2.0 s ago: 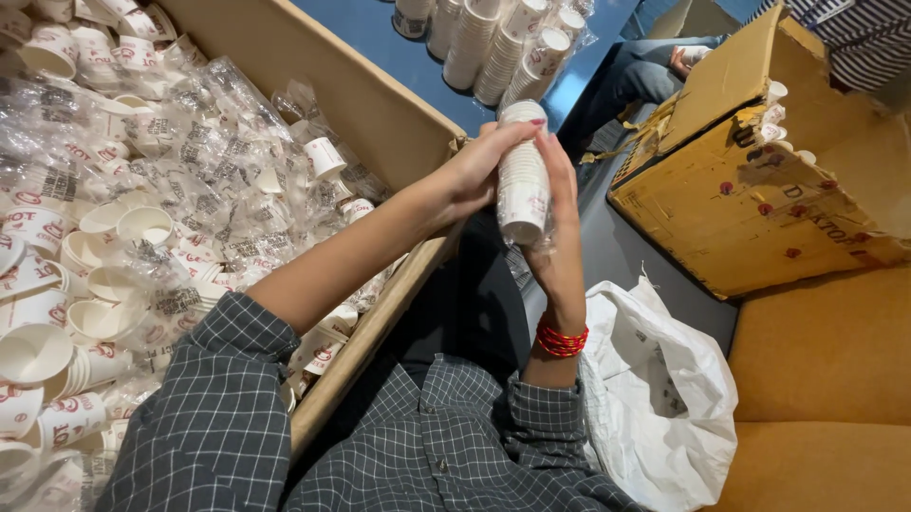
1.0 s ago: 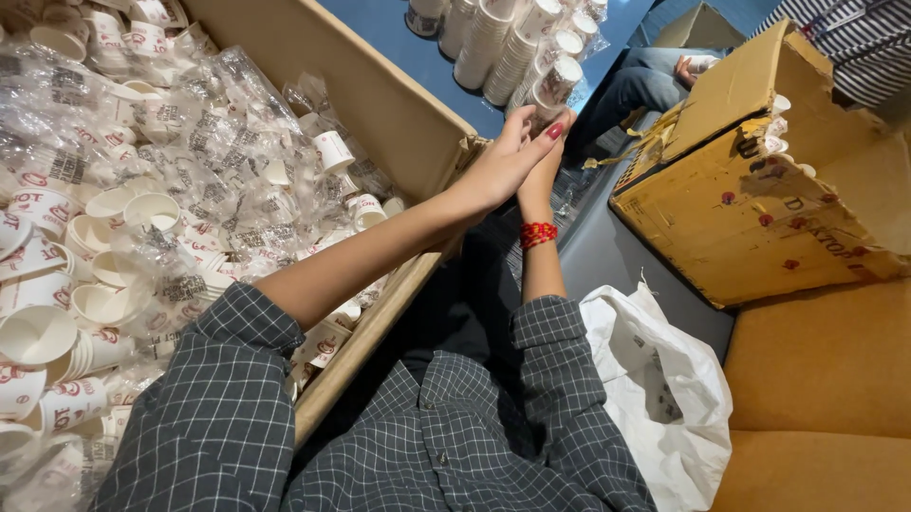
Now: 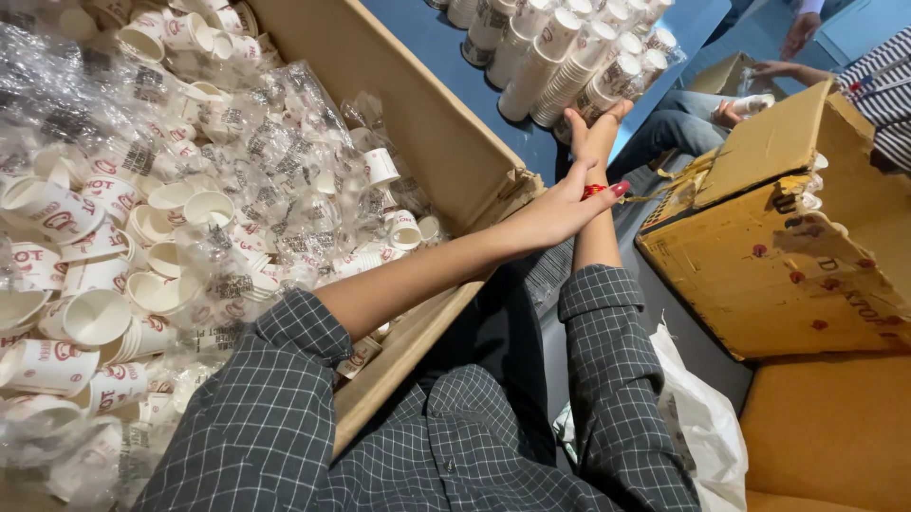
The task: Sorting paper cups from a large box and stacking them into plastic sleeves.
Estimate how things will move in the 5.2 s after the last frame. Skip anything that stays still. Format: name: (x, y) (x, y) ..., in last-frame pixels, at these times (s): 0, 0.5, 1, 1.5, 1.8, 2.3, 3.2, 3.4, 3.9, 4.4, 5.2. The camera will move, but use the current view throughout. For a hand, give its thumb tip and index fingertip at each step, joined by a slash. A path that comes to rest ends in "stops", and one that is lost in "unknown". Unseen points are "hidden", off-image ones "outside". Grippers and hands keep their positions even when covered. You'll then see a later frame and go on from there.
tall stack of white paper cups: hidden hidden hidden hidden hidden hidden hidden hidden hidden (487, 241) (467, 237)
left hand: (616, 190)/(591, 157) (622, 202)/(598, 170) (623, 198)/(609, 165) (420, 180)/(420, 162) (380, 258)/(377, 216) (351, 211)/(371, 223) (323, 163)/(319, 115) (354, 239)/(360, 199) (370, 269)/(380, 231) (500, 269)/(506, 216) (433, 201)/(442, 193)
right hand: (566, 107)/(611, 93) (566, 115)/(605, 107) (557, 135)/(591, 132) (554, 178)/(587, 164) (560, 202)/(581, 184) (563, 207)/(586, 188) (561, 207)/(583, 188) (561, 205)/(583, 186) (562, 206)/(585, 186) (497, 261)/(509, 216) (455, 260)/(468, 246)

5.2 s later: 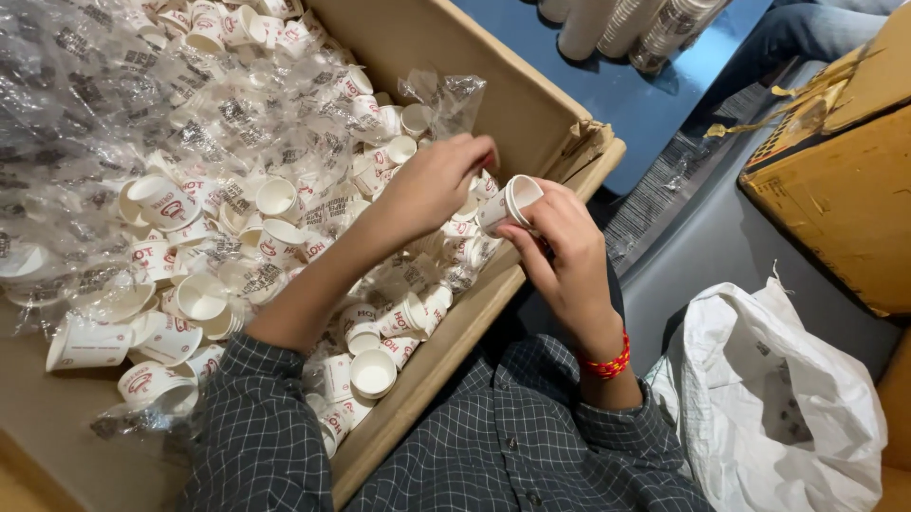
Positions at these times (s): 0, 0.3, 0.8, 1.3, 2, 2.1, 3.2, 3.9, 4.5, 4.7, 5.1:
tall stack of white paper cups: (510, 205) (512, 208) (504, 204) (494, 215) (518, 208) (522, 211) (573, 191) (590, 205) (571, 203) (546, 207) (542, 206)
white paper cup with red print: hidden hidden hidden hidden hidden hidden (483, 221) (536, 207) hidden hidden hidden
left hand: (480, 170)/(491, 161) (413, 241)/(434, 236) (504, 253)/(531, 156) (407, 234)/(400, 215) (502, 259)/(554, 151) (505, 269)/(560, 140) (453, 246)/(493, 203) (518, 217)/(546, 162) (516, 207)/(548, 167) (420, 178)/(428, 171) (386, 186)/(382, 183)
right hand: (499, 230)/(512, 214) (502, 232)/(512, 213) (514, 222)/(512, 202) (496, 239)/(515, 223) (496, 239)/(529, 202) (497, 238)/(531, 202) (559, 209)/(583, 186) (558, 225)/(603, 187) (547, 228)/(578, 186) (521, 230)/(550, 200) (515, 231)/(549, 199)

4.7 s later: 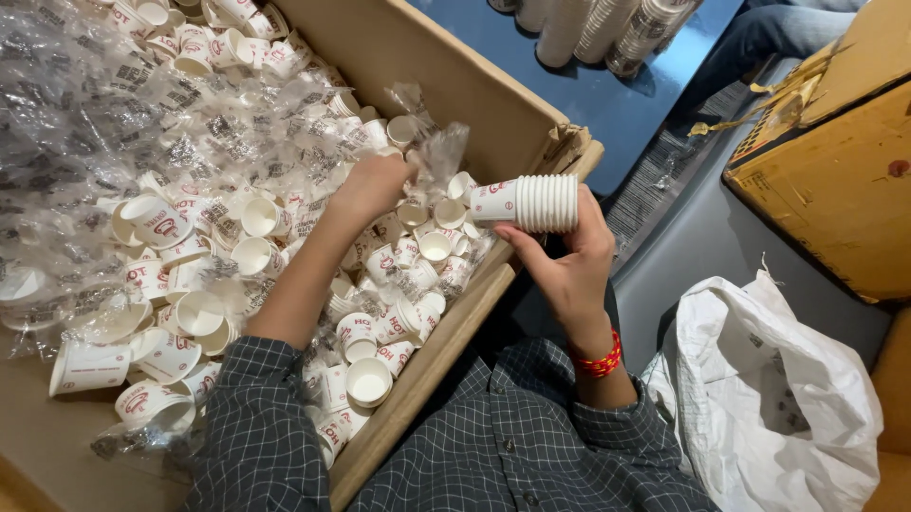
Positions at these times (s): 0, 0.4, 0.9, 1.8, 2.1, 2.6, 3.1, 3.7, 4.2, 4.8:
tall stack of white paper cups: (524, 203) (520, 202) (539, 202) (526, 223) (515, 221) (507, 209) (515, 210) (524, 211) (545, 209) (516, 215)
white paper cup with red print: hidden hidden hidden hidden hidden hidden (464, 182) (466, 182) (496, 219) hidden
left hand: (409, 188)/(416, 181) (379, 199)/(375, 197) (446, 133)/(442, 155) (471, 170)/(520, 142) (446, 132)/(512, 147) (440, 238)/(433, 227) (471, 191)/(478, 162) (468, 204)/(489, 160) (467, 239)/(514, 181) (450, 250)/(457, 214)
right hand: (502, 228)/(527, 197) (496, 229)/(526, 195) (516, 226)/(542, 192) (484, 258)/(557, 204) (479, 251)/(553, 195) (487, 238)/(535, 202) (491, 231)/(535, 205) (500, 231)/(548, 206) (527, 226)/(580, 193) (486, 233)/(541, 207)

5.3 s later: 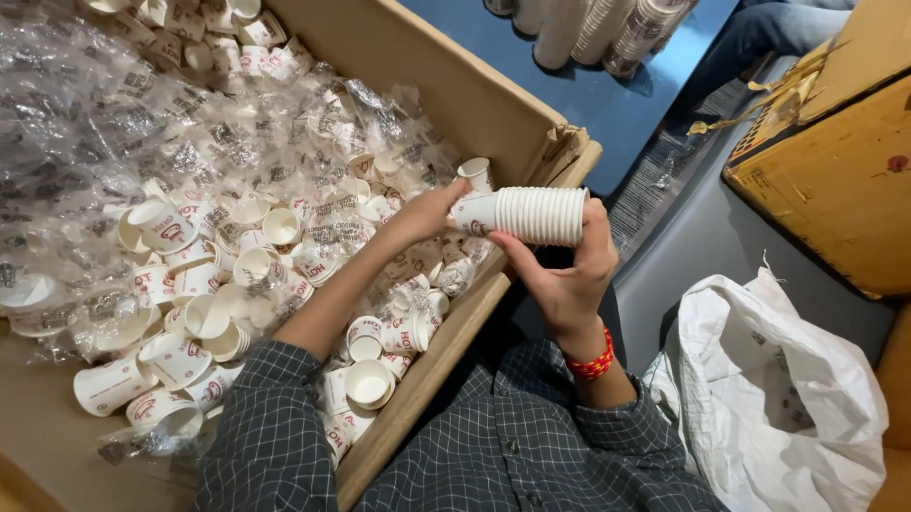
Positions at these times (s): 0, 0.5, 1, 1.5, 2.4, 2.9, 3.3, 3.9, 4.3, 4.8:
tall stack of white paper cups: (521, 215) (606, 216) (644, 209) (636, 235) (627, 223) (620, 212) (616, 198) (601, 213) (538, 224) (552, 205)
short stack of paper cups: hidden (504, 173) (522, 235) (543, 223) (544, 226) hidden hidden hidden hidden hidden
white paper cup with red print: hidden (463, 162) (480, 254) (504, 250) (511, 187) (465, 140) (483, 165) (477, 161) (433, 154) (473, 170)
white paper cup with red print: hidden hidden hidden hidden (507, 244) (481, 201) (501, 226) (484, 226) (472, 222) hidden
left hand: (465, 221)/(464, 193) (455, 171)/(476, 139) (463, 293)/(506, 244) (497, 286)/(531, 227) (522, 217)/(527, 169) (446, 145)/(526, 160) (484, 184)/(502, 151) (468, 170)/(488, 139) (432, 172)/(430, 134) (498, 209)/(457, 163)
right hand: (494, 236)/(549, 206) (566, 237)/(644, 215) (602, 233)/(680, 217) (588, 265)/(661, 243) (586, 245)/(644, 208) (599, 239)/(663, 216) (610, 219)/(645, 193) (585, 235)/(629, 206) (534, 248)/(560, 214) (565, 228)/(552, 199)

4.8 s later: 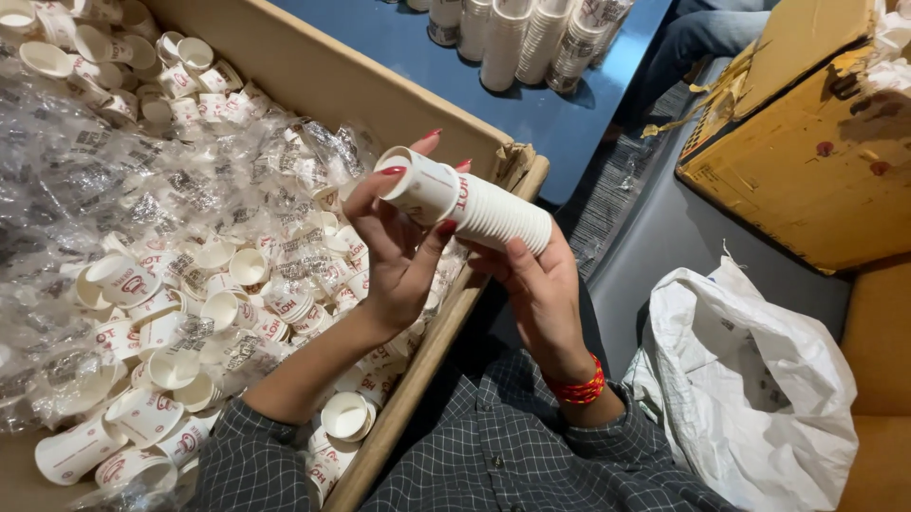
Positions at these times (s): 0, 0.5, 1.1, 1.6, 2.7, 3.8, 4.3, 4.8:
tall stack of white paper cups: (487, 215) (535, 220) (579, 159) (574, 135) (574, 135) (574, 135) (574, 135) (580, 119)
white paper cup with red print: (419, 186) (519, 232) hidden hidden hidden hidden hidden hidden
white paper cup with red print: hidden hidden hidden hidden (647, 78) (590, 105) (590, 105) hidden
white paper cup with red print: hidden hidden hidden hidden hidden (474, 141) (651, 66) (572, 103)
left hand: (449, 222)/(400, 182) (510, 285)/(505, 231) (446, 216)/(440, 184) (418, 251)/(423, 238) (413, 188)/(405, 165) (451, 214)/(464, 205) (522, 288)/(539, 270) (528, 278)/(542, 267)
right hand: (517, 234)/(504, 207) (503, 234)/(538, 180) (546, 186)/(575, 166) (549, 189)/(583, 148) (606, 76)/(653, 51) (593, 194)/(638, 146) (635, 82)/(683, 56) (556, 120)/(606, 96)

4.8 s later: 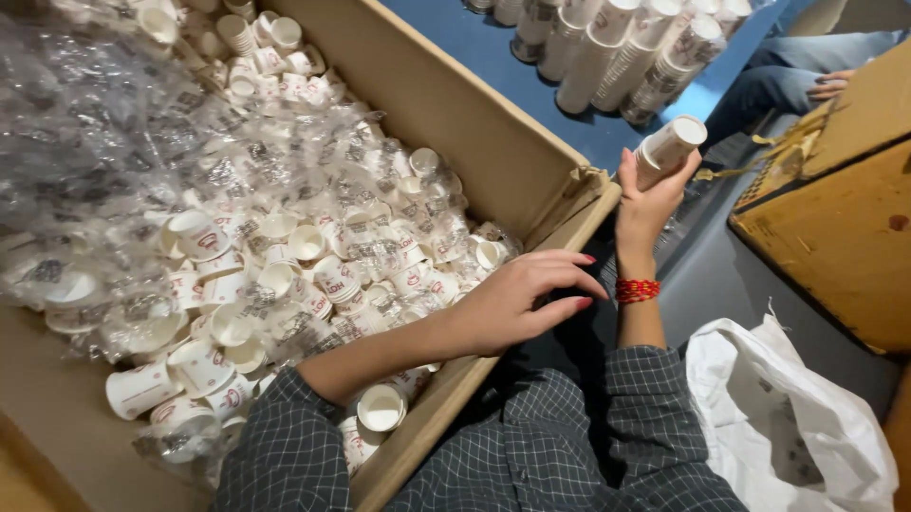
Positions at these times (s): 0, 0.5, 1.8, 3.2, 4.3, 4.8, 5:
clear plastic sleeve: hidden hidden (668, 329) (666, 373) (717, 215) (688, 271) (789, 204)
left hand: (582, 305)/(597, 295) (468, 171)/(467, 130) (754, 253)/(769, 227) (745, 350)/(735, 336) (641, 117)/(657, 119) (711, 144)/(699, 149) (690, 106)/(674, 117)
right hand: (626, 152)/(681, 136) (602, 213)/(670, 193) (785, 281)/(770, 282) (776, 339)/(756, 331) (686, 154)/(678, 146) (714, 164)/(702, 171) (710, 152)/(709, 135)

